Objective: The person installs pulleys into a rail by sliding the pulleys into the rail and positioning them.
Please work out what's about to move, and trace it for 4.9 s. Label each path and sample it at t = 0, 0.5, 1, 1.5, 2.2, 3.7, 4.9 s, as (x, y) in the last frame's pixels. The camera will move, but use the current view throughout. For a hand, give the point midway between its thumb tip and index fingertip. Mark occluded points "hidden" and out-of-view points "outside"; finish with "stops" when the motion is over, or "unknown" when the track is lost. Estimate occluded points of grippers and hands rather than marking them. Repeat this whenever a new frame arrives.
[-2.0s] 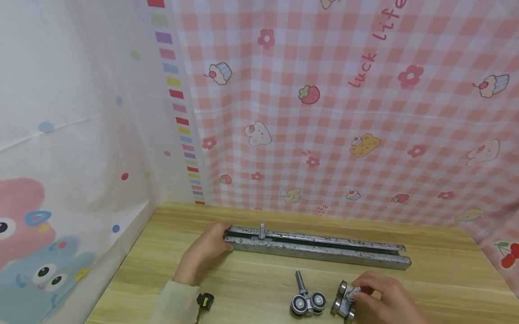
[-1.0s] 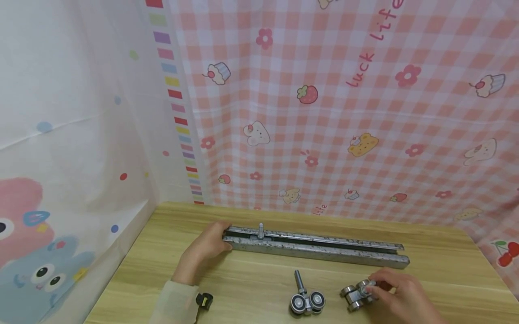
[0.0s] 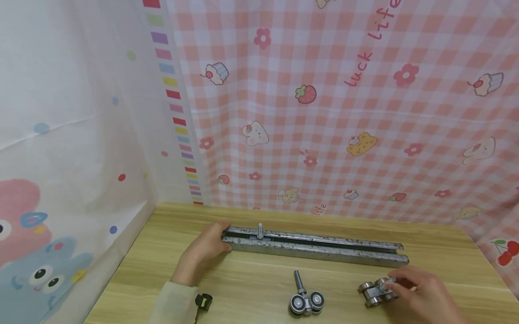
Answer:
four-wheel metal pulley with bolt: (378, 292) (385, 290) (391, 290) (398, 287) (407, 282) (423, 268) (429, 260)
right hand: (379, 277) (386, 276) (393, 274) (401, 272) (411, 265) (426, 249) (433, 240)

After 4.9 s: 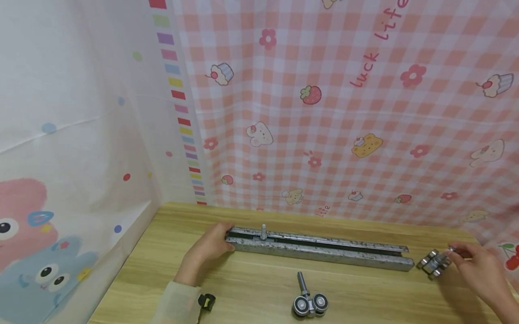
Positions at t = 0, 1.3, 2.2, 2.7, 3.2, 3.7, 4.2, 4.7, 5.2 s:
four-wheel metal pulley with bolt: (435, 263) (428, 261) (422, 258) (417, 257) (415, 256) (409, 255) (405, 255) (400, 254) (394, 252)
right hand: (439, 243) (429, 242) (420, 240) (415, 241) (411, 241) (406, 242) (401, 241) (396, 240) (390, 239)

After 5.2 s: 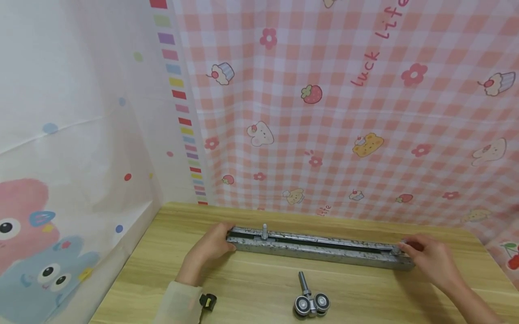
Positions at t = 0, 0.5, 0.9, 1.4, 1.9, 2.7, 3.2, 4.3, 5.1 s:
four-wheel metal pulley with bolt: (396, 252) (388, 251) (384, 251) (378, 250) (374, 249) (364, 248) (357, 248) (346, 246) (338, 244)
right hand: (391, 239) (384, 238) (380, 238) (374, 237) (370, 237) (359, 235) (353, 234) (342, 233) (334, 232)

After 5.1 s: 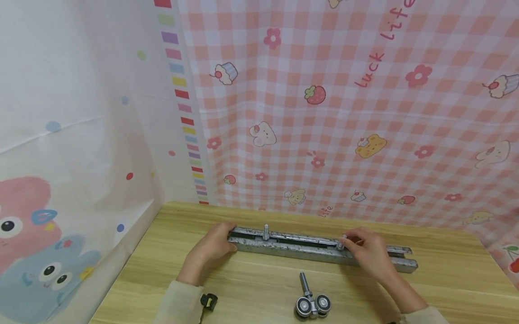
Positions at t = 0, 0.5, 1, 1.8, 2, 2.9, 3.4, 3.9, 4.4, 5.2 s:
four-wheel metal pulley with bolt: (340, 246) (336, 245) (332, 245) (328, 244) stops
right hand: (336, 233) (332, 232) (328, 232) (323, 232) (322, 231) (320, 231) (321, 230) (317, 237) (306, 256) (294, 270)

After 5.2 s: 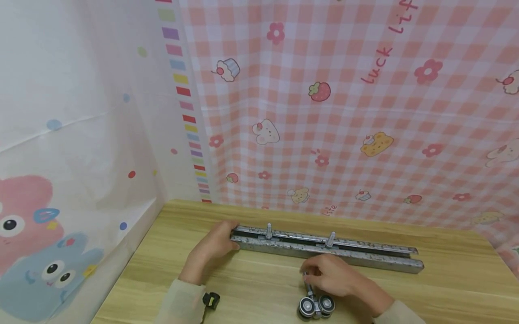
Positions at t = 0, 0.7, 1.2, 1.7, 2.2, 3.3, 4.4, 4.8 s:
four-wheel metal pulley with bolt: (315, 302) (316, 304) (317, 309) (318, 314) (320, 315) (332, 312) (357, 306) (365, 303)
right hand: (297, 270) (298, 272) (301, 272) (308, 285) (311, 299) (330, 300) (356, 290) (365, 287)

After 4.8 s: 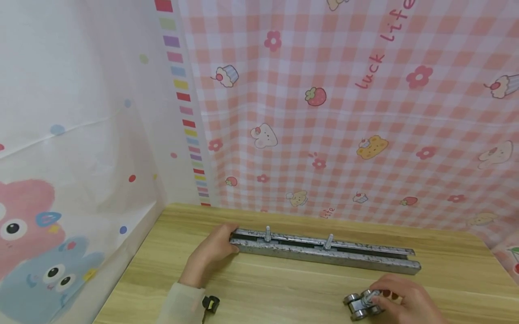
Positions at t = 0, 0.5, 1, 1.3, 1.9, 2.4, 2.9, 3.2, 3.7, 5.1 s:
four-wheel metal pulley with bolt: (363, 304) (374, 301) (386, 298) (392, 295) (404, 292) (412, 290) (419, 288) (426, 286) (435, 282) (448, 272)
right hand: (363, 288) (374, 284) (386, 279) (393, 278) (406, 272) (417, 270) (424, 267) (431, 265) (441, 262) (453, 251)

